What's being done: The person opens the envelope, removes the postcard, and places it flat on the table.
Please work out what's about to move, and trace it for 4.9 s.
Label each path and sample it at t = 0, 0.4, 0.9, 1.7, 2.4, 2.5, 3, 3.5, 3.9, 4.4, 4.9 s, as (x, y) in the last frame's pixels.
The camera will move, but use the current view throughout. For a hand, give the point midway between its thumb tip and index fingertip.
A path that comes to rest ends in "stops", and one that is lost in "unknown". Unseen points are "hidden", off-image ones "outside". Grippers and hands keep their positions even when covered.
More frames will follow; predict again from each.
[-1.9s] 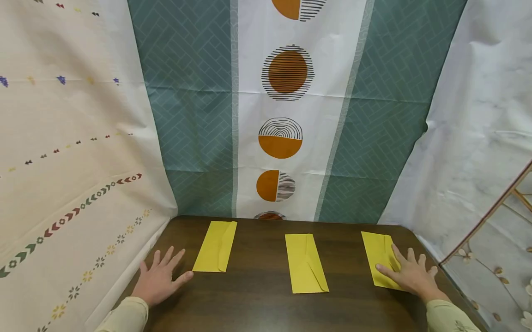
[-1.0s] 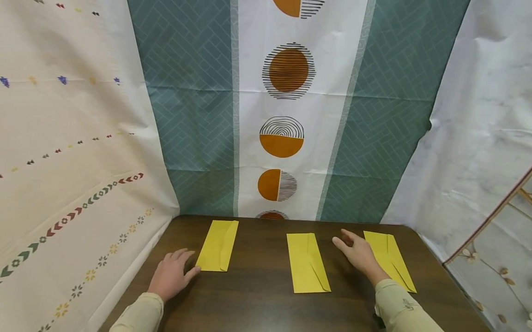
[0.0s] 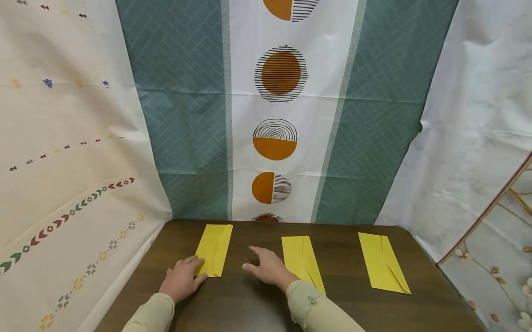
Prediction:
right hand: (244, 258) (223, 272) (214, 281) (203, 285) (206, 284) (208, 284) (211, 284) (217, 281) (218, 284) (220, 280) (224, 272)

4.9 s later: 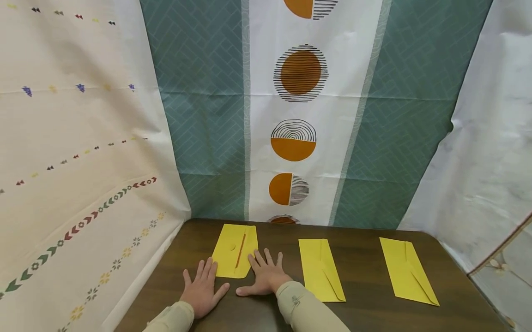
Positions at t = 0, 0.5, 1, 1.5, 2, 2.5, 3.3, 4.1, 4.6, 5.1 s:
left hand: (220, 274) (221, 269) (225, 262) stops

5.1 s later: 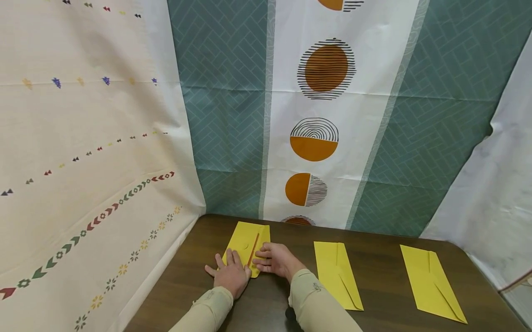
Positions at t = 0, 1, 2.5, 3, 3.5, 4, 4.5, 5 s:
orange postcard: (254, 249) (254, 245) (264, 246) (280, 250) (282, 251) (276, 254) stops
right hand: (258, 248) (248, 252) (266, 255) (286, 259) (288, 262) (281, 263) (280, 264) (289, 260)

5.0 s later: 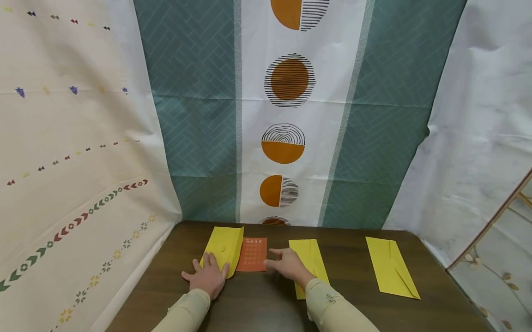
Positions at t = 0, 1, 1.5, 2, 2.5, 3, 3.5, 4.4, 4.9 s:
yellow envelope: (311, 265) (311, 265) (304, 267) (296, 266) (295, 266) (299, 266) (299, 262) stops
left hand: (216, 260) (277, 281) (297, 290) (296, 288) (296, 290) (295, 289) (301, 278) stops
right hand: (265, 257) (322, 258) (308, 266) (301, 267) (308, 264) (315, 270) stops

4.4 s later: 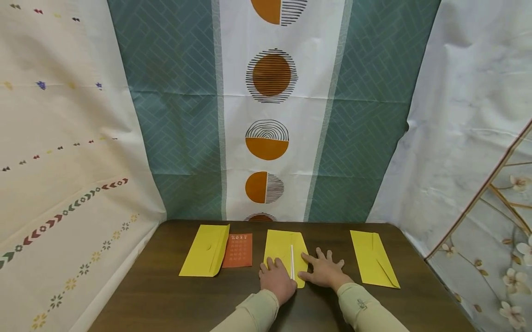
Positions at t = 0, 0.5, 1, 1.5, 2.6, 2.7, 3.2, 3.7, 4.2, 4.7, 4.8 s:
white postcard with red design: (293, 262) (293, 262) (293, 262) (293, 261) (294, 257) (295, 256) (294, 257) (295, 256) (303, 255) (314, 252) (314, 252)
right hand: (299, 265) (299, 265) (295, 263) (299, 255) (295, 256) (296, 255) (292, 259) (293, 262) (311, 259) (322, 256) (321, 256)

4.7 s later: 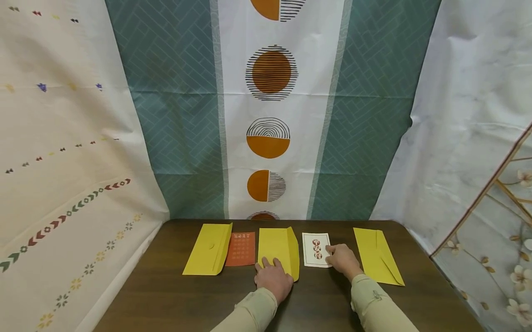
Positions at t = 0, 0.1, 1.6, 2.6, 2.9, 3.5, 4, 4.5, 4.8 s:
yellow envelope: (378, 256) (378, 256) (376, 255) (347, 258) (345, 258) (340, 258) (341, 258) (345, 258) (346, 258)
left hand: (278, 269) (278, 269) (303, 285) (348, 306) stops
right hand: (325, 254) (324, 254) (380, 253) (353, 261) (350, 262) (346, 263) (356, 261) (369, 260) (366, 262)

